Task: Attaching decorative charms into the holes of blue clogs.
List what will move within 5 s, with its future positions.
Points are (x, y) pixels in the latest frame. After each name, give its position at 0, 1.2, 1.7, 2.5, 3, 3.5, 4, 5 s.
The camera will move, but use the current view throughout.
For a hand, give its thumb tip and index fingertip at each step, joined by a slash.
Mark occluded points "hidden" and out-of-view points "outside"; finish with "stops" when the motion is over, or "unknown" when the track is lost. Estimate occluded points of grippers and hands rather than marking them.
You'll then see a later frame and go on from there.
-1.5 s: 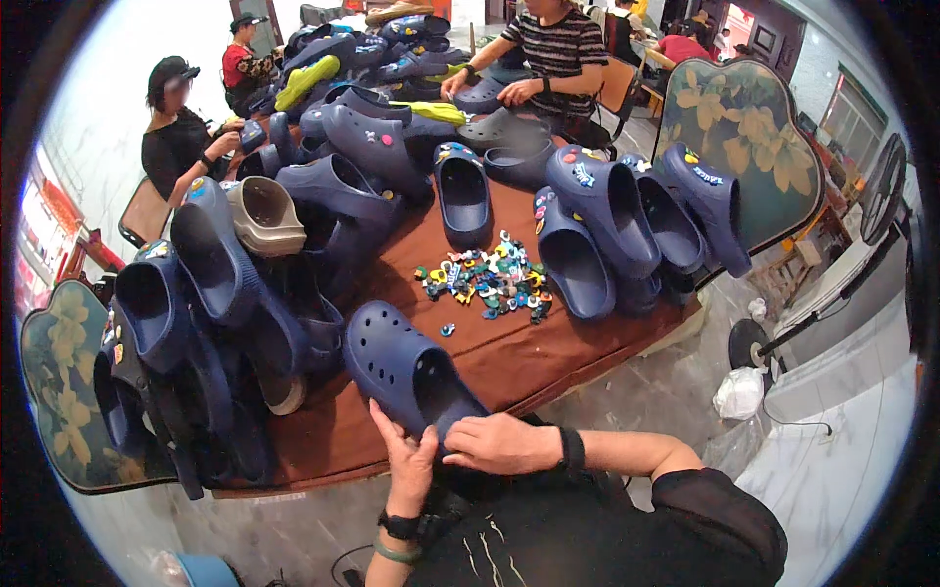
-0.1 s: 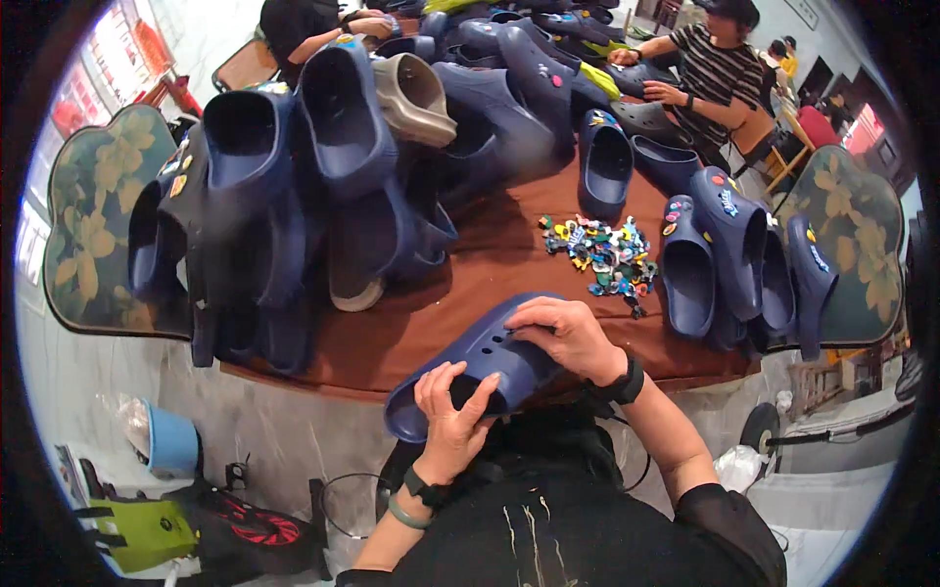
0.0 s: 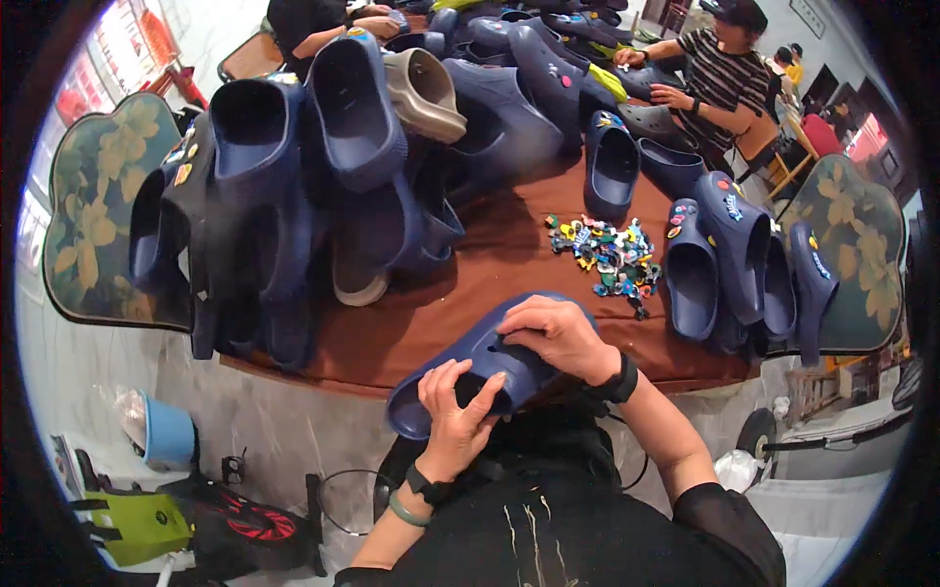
navy blue clog: (476, 361) (507, 345) (493, 342) (482, 348) (476, 354) (499, 341) stops
left hand: (489, 415)/(501, 377) (494, 397)/(476, 354) (494, 387)/(472, 339) (508, 391)/(496, 348) (501, 388)/(478, 338) (497, 381)/(475, 333) stops
right hand: (511, 342)/(505, 330) (580, 310)/(580, 288) (589, 318)/(590, 308) (513, 314)/(516, 305) (498, 316)/(503, 310) (588, 276)/(592, 250) (592, 286)/(595, 276) (581, 300)/(584, 288)

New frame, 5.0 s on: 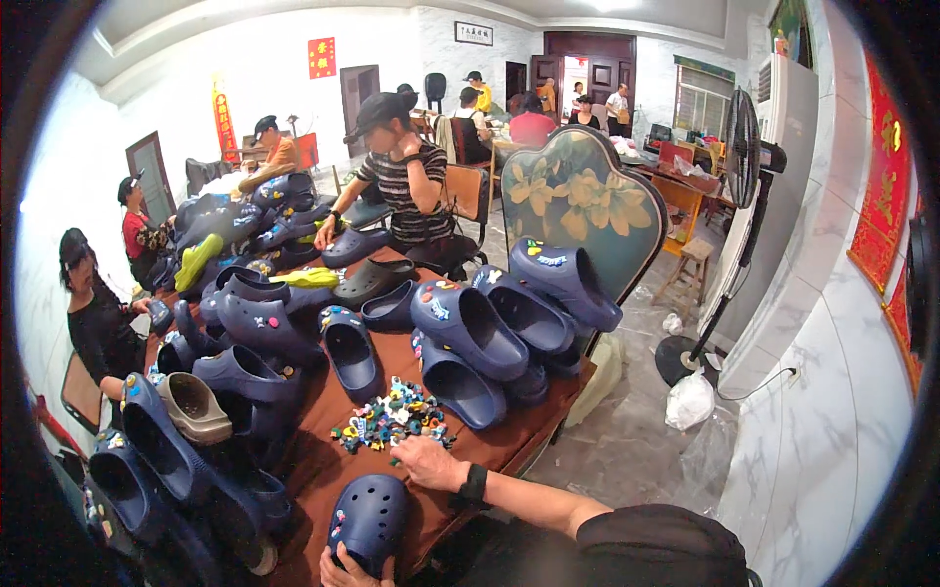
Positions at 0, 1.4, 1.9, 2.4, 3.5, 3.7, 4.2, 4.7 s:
green heart charm: hidden hidden (396, 468) (365, 487) hidden hidden (365, 495) (371, 494)
right hand: (402, 463)/(396, 455) (382, 490)/(376, 478) (400, 476)/(397, 465) (373, 491)/(365, 486) (364, 512)/(359, 506) (363, 506)/(358, 501) (368, 493)/(368, 486) (375, 499)/(359, 482)

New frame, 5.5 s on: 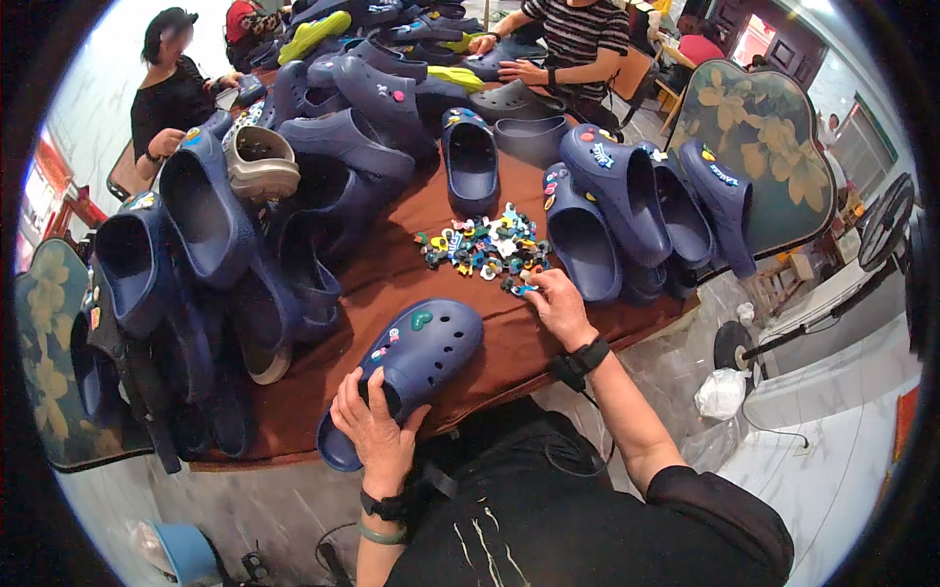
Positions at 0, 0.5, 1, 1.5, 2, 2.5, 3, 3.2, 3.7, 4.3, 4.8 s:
navy blue clog: (408, 367) (409, 367) (408, 370) (405, 373) (415, 358) (415, 359) (405, 364) (405, 358) (406, 360) (408, 348) (411, 351)
bright blue charm: (521, 289) (532, 293) (507, 305) hidden hidden hidden (449, 363) (450, 352) (428, 366) stops
left hand: (421, 410)/(378, 371) (424, 409)/(380, 371) (424, 410)/(382, 372) (425, 412)/(383, 370) (431, 404)/(389, 363) (419, 401)/(371, 363) (418, 401)/(371, 362) (427, 391)/(383, 357) (423, 393)/(374, 361) (420, 378)/(368, 354) (420, 369)/(380, 343)
right hand: (525, 296)/(527, 282) (527, 305)/(529, 283) (501, 315)/(502, 293) (486, 312)/(479, 287) (454, 381)/(442, 367) (444, 403)/(431, 375) (456, 371)/(452, 361) (457, 367)/(452, 350) (445, 389)/(438, 365) (433, 394)/(426, 357) (503, 339)/(499, 330)

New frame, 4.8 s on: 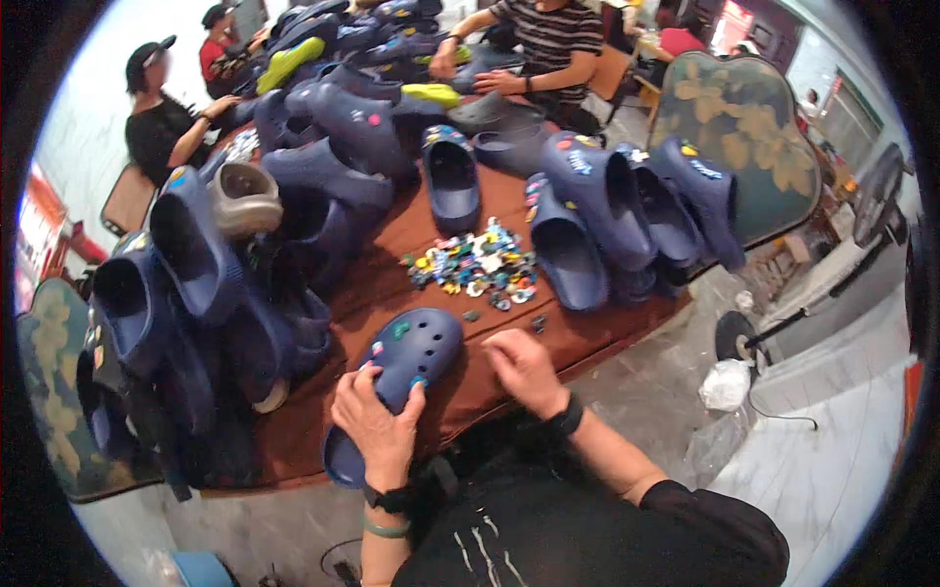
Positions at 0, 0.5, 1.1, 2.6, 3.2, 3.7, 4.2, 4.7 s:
navy blue clog: (399, 376) (383, 391) (376, 392) (386, 393) (382, 397) (380, 397) (376, 393) (387, 382)
small pink and blue charm: (376, 348) (364, 364) (352, 366) (364, 364) stops
green heart charm: (401, 330) (386, 346) (373, 348) (387, 346) stops
bright blue charm: (419, 383) (405, 401) (385, 405) (407, 401) (409, 397) (406, 399) stops
black charm with white pattern: (538, 324) (538, 324) (538, 324) (533, 326) (502, 338) (401, 376) (398, 375) (404, 371)
left hand: (410, 392)/(369, 370) (401, 407)/(359, 391) (375, 408)/(340, 390) (401, 408)/(360, 392) (407, 403)/(364, 388) (407, 404)/(363, 391) (395, 413)/(352, 395) (400, 402)/(353, 386)
right hand: (490, 355)/(485, 347) (469, 319)/(473, 309) (576, 411)/(571, 408) (537, 332)/(540, 320) (516, 342)/(514, 327) (434, 375)/(422, 368) (428, 399)/(413, 376) (426, 392)/(409, 370)

